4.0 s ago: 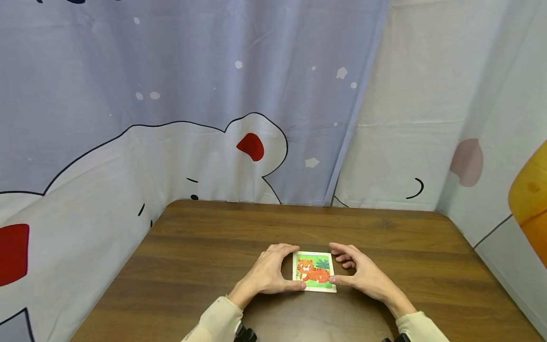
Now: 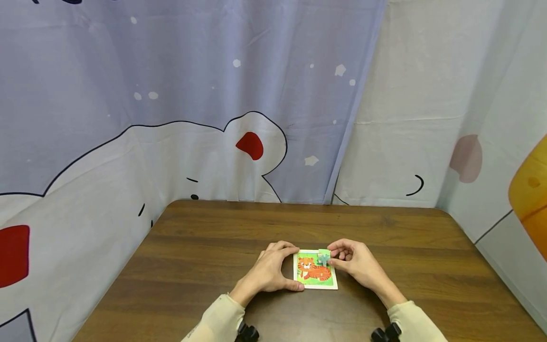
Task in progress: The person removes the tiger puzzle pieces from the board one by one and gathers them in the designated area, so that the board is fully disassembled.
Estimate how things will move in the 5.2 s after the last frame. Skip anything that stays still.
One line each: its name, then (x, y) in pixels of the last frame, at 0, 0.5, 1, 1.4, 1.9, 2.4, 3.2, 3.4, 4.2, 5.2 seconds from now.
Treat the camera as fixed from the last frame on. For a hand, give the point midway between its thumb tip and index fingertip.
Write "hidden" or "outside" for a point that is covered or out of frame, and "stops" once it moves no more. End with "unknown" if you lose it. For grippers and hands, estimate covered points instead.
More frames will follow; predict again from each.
green leaf corner puzzle piece: (324, 256) (328, 253) (337, 248) (356, 243) (379, 244) (398, 246) (403, 259) (402, 260) stops
right hand: (324, 254) (328, 252) (337, 248) (356, 243) (379, 244) (398, 245) (402, 257) (401, 257) (399, 260) (405, 252)

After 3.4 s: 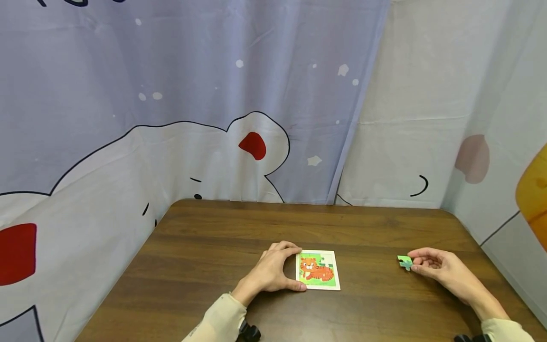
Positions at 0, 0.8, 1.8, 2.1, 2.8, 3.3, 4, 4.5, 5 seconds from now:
right hand: (405, 259) (402, 261) (409, 253) (407, 249) (386, 235) (363, 233) (345, 244) (334, 252) (330, 259)

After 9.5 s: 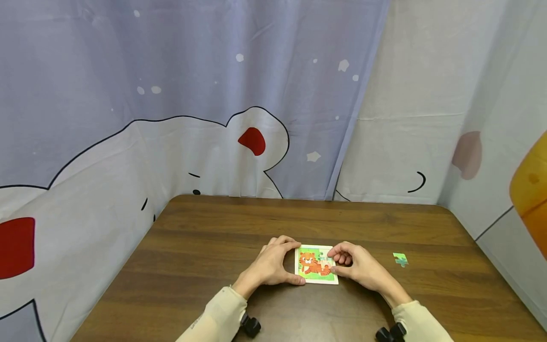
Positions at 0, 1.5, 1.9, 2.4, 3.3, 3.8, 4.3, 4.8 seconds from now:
orange tiger-back edge puzzle piece: (327, 262) (326, 262) (326, 259) (334, 244) (380, 233) (400, 240) (403, 253) (406, 271)
right hand: (326, 261) (326, 259) (328, 256) (335, 246) (379, 235) (398, 242) (403, 252) (406, 268)

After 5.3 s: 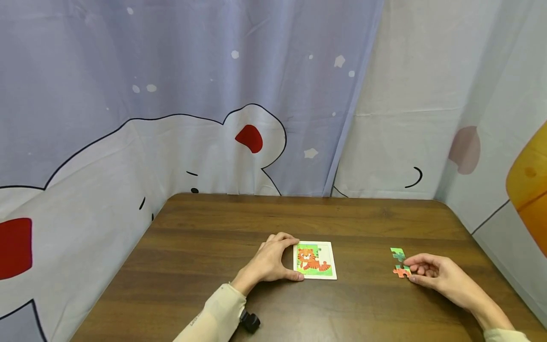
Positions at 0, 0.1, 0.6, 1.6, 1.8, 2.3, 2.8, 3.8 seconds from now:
right hand: (401, 268) (401, 268) (401, 269) (400, 249) (395, 242) (368, 234) (345, 236) (324, 260)

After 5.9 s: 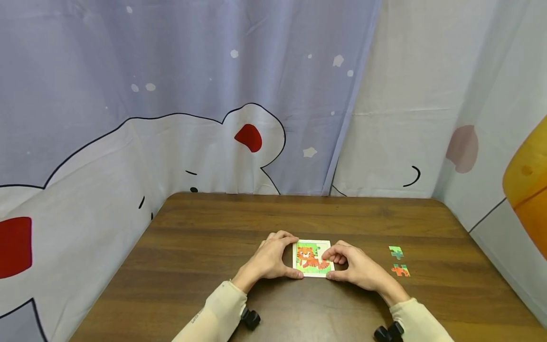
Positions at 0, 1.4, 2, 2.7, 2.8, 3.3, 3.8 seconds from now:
orange and green corner puzzle piece: (324, 268) (325, 267) (326, 266) (347, 249) (351, 246) (378, 244) (404, 257)
right hand: (321, 265) (321, 264) (323, 262) (343, 246) (348, 244) (374, 242) (399, 254)

